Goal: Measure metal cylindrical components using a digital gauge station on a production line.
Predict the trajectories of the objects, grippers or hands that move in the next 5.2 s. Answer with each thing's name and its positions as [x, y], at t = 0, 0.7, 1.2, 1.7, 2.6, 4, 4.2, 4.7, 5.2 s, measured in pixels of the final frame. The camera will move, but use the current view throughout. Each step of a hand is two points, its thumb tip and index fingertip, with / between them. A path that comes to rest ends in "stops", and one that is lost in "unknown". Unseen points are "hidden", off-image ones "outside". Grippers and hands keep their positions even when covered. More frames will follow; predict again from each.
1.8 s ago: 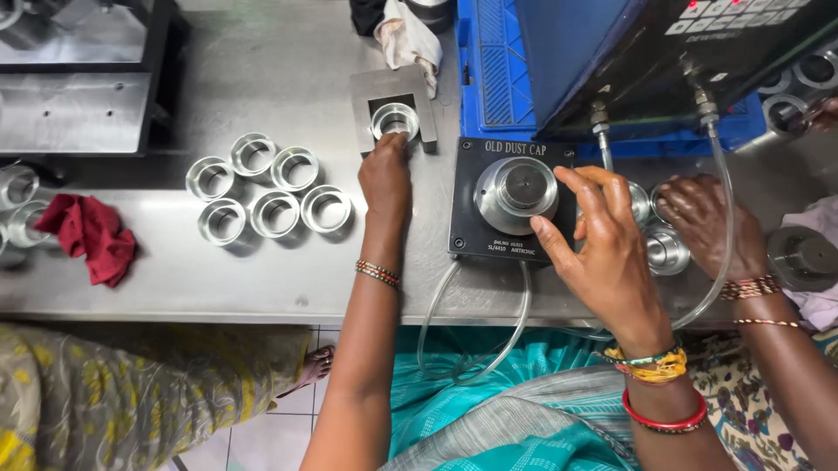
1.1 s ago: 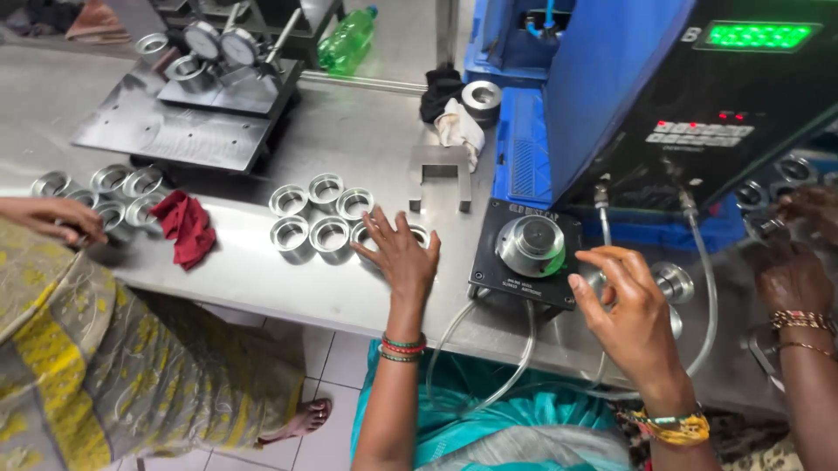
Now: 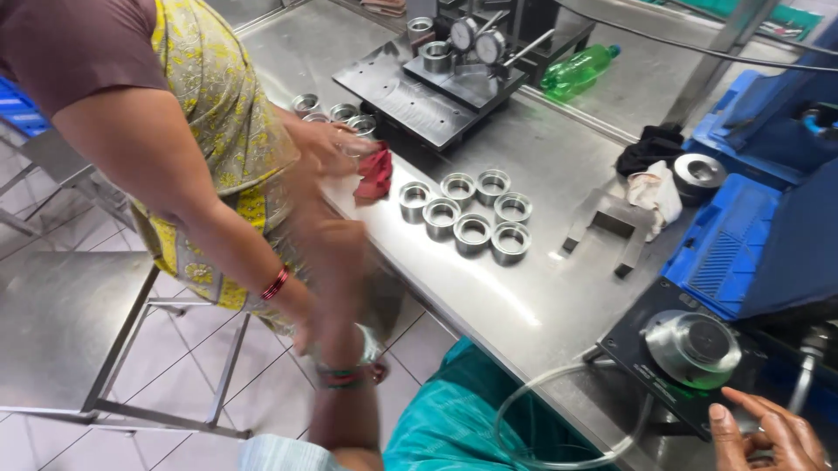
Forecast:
left hand: [428, 225]/[434, 195] [399, 282]/[395, 272] [382, 240]/[383, 236] [449, 245]/[453, 248] [705, 358]/[703, 314] [717, 363]/[712, 308] [703, 433]/[728, 392] [681, 460]/outside [439, 271]/[453, 265]
right hand: [718, 406]/[734, 401] [696, 377]/[704, 366] [678, 388]/[682, 374] [705, 416]/[709, 398] outside [749, 459]/outside outside outside [703, 461]/[776, 460]

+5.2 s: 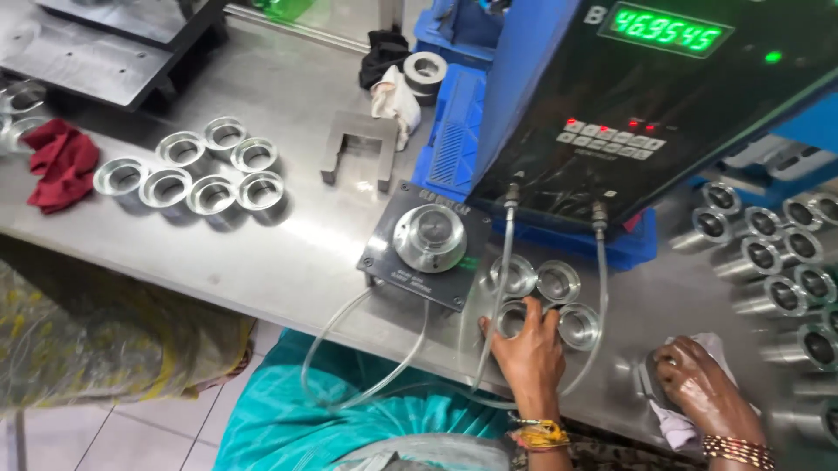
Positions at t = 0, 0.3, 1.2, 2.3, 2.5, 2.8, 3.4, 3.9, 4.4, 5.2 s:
steel cylindrical cap: [433, 230] [433, 230] [433, 230] [433, 230] [445, 225] [438, 222] [395, 143] [367, 192] [362, 159] [302, 196]
steel cylindrical cap: [513, 319] [523, 326] hidden [504, 315] [506, 311] [507, 308] [455, 226] [431, 228] [422, 229] [422, 229]
green-capped marker pen: hidden outside [350, 79] stops
left hand: [244, 244]/[255, 232] outside [132, 293]/[120, 319] [441, 254]/[412, 180] [470, 249]/[439, 169] [449, 259]/[440, 185] [422, 176]/[396, 109] [383, 219]/[373, 178] [362, 184]/[370, 174] [308, 226]/[304, 196]
right hand: [483, 323]/[527, 299] [492, 329]/[536, 307] [524, 310]/[560, 301] [477, 316]/[525, 295] [474, 311]/[522, 295] [479, 305]/[519, 292] [432, 230]/[472, 196] [402, 242]/[443, 202] [449, 262]/[476, 239] [487, 299]/[503, 282]

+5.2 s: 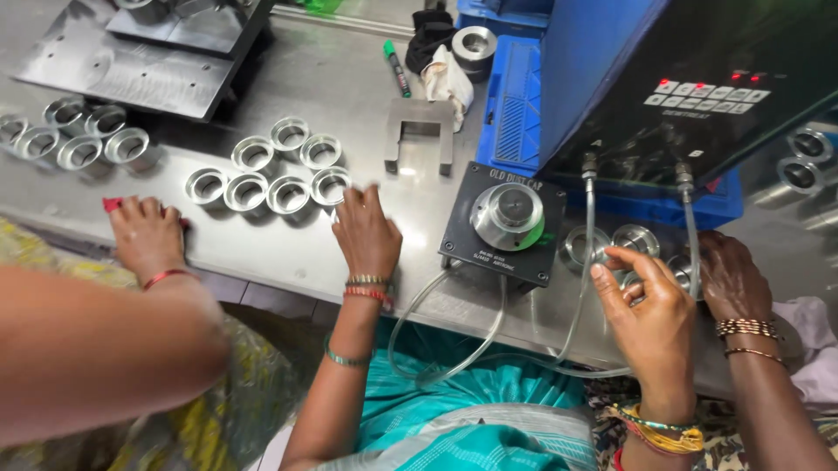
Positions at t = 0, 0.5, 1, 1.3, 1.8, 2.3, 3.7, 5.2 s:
steel cylindrical cap: [372, 190] [335, 224] stops
steel cylindrical cap: [515, 208] [515, 208] [535, 205] [539, 199] [526, 198] [420, 148] [411, 196] [319, 189]
steel cylindrical cap: [584, 249] [584, 249] [584, 249] [582, 272] [642, 268] [520, 194] [517, 205] [530, 200]
steel cylindrical cap: hidden hidden [645, 286] [645, 286] [645, 286] [645, 286] [645, 286] [648, 248]
left hand: [382, 219]/[375, 190] [489, 192]/[477, 180] [561, 236]/[533, 155] [536, 233]/[554, 150] [526, 239]/[532, 153] [440, 180]/[419, 118] [436, 206]/[409, 196] [538, 233]/[522, 157]
right hand: [594, 271]/[608, 250] [613, 281]/[627, 267] [580, 275]/[606, 248] [556, 283]/[590, 252] [618, 262]/[657, 249] [492, 208]/[525, 165] [613, 271]/[627, 255] [628, 248]/[661, 225]

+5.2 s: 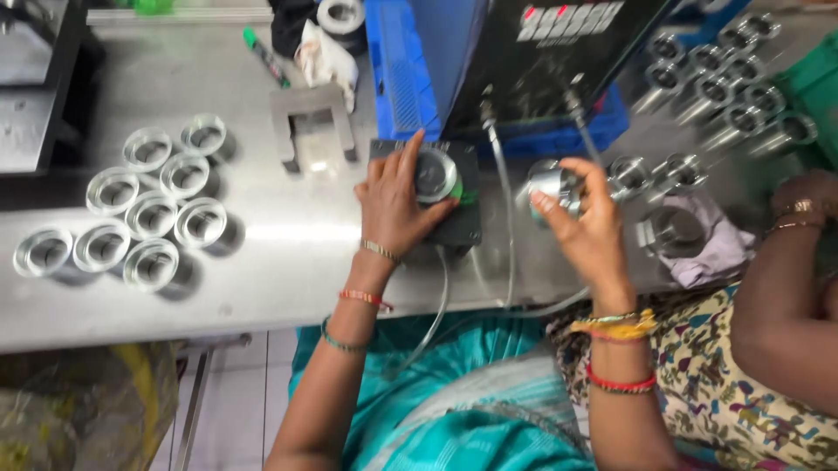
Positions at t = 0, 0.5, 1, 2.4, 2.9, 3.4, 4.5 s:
steel cylindrical cap: [432, 174] [318, 141] [321, 169] hidden [219, 181] stops
steel cylindrical cap: [555, 190] [430, 171] [424, 172] [436, 175] [427, 173] [426, 170] [427, 184]
steel cylindrical cap: [546, 182] [546, 182] [546, 182] [546, 182] [546, 182] [508, 233] [566, 187]
left hand: [452, 204]/[413, 131] [358, 156]/[305, 98] [344, 200]/[322, 164] [305, 203]/[269, 177] [460, 198]/[402, 137] [455, 199]/[401, 129] [451, 215]/[411, 142]
right hand: [537, 196]/[560, 165] [406, 197]/[426, 142] [400, 185]/[423, 137] [552, 195]/[560, 187] [522, 214]/[546, 189] [483, 251]/[519, 208] [558, 179]/[565, 166]

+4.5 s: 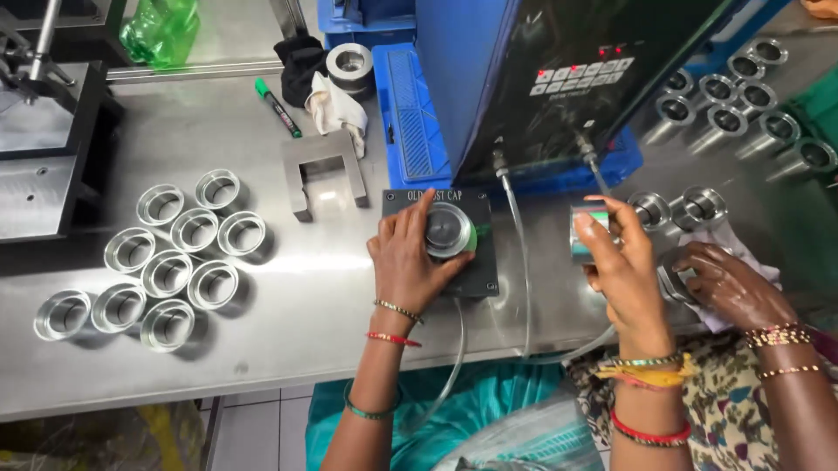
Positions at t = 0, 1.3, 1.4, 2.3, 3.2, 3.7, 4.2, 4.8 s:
steel cylindrical cap: [445, 230] [437, 218] [419, 196] [322, 198] [318, 269] [261, 296] stops
steel cylindrical cap: [591, 232] [518, 221] [502, 224] [433, 231] [433, 231] [433, 231] [448, 237] [454, 226]
steel cylindrical cap: hidden hidden hidden [584, 288] [584, 288] [584, 288] [555, 311] [528, 288]
left hand: [471, 261]/[428, 190] [467, 254]/[428, 176] [456, 228]/[405, 152] [334, 219]/[338, 211] [353, 260]/[321, 259] [345, 246]/[325, 234] [466, 264]/[440, 197] [479, 257]/[430, 195]
right hand: [582, 225]/[587, 210] [508, 222]/[523, 188] [481, 227]/[504, 185] [447, 277]/[458, 231] [602, 293]/[604, 278] [536, 318]/[550, 300] [516, 305]/[540, 263] [495, 294]/[518, 255]

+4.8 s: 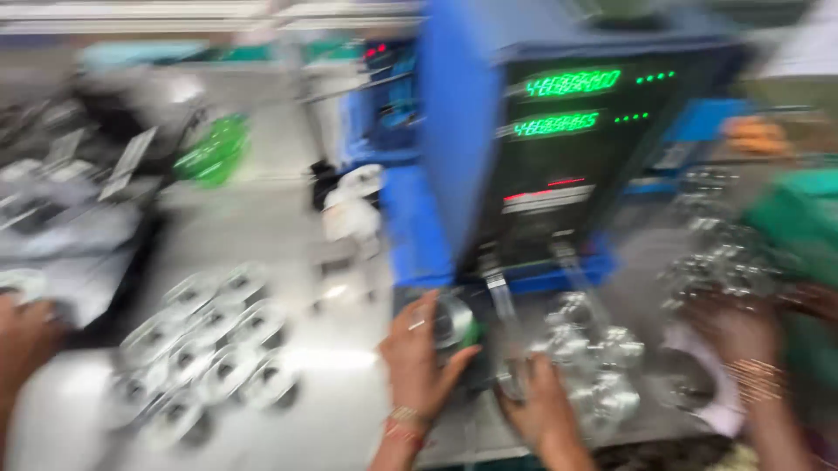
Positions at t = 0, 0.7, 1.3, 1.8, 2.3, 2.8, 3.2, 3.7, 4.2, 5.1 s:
steel cylindrical cap: [449, 322] [442, 329] [447, 336] [432, 343] stops
steel cylindrical cap: [516, 379] [498, 394] [495, 403] [497, 401] [493, 407] [481, 415] [486, 413] [497, 412] stops
left hand: [474, 352]/[427, 295] [470, 353]/[426, 298] [473, 367]/[422, 306] [330, 364]/[301, 338] [477, 456]/[479, 458] [449, 431]/[454, 430] [423, 416]/[431, 419] [400, 405]/[411, 408] [402, 407]/[414, 410] [348, 388]/[359, 392]
right hand: [496, 392]/[516, 351] [506, 406]/[531, 365] [506, 416]/[532, 373] [509, 417]/[534, 375] [515, 420]/[532, 370] [503, 425]/[527, 379] [506, 429]/[532, 385] [510, 430]/[537, 385] [508, 429]/[537, 384] [504, 422]/[531, 378]

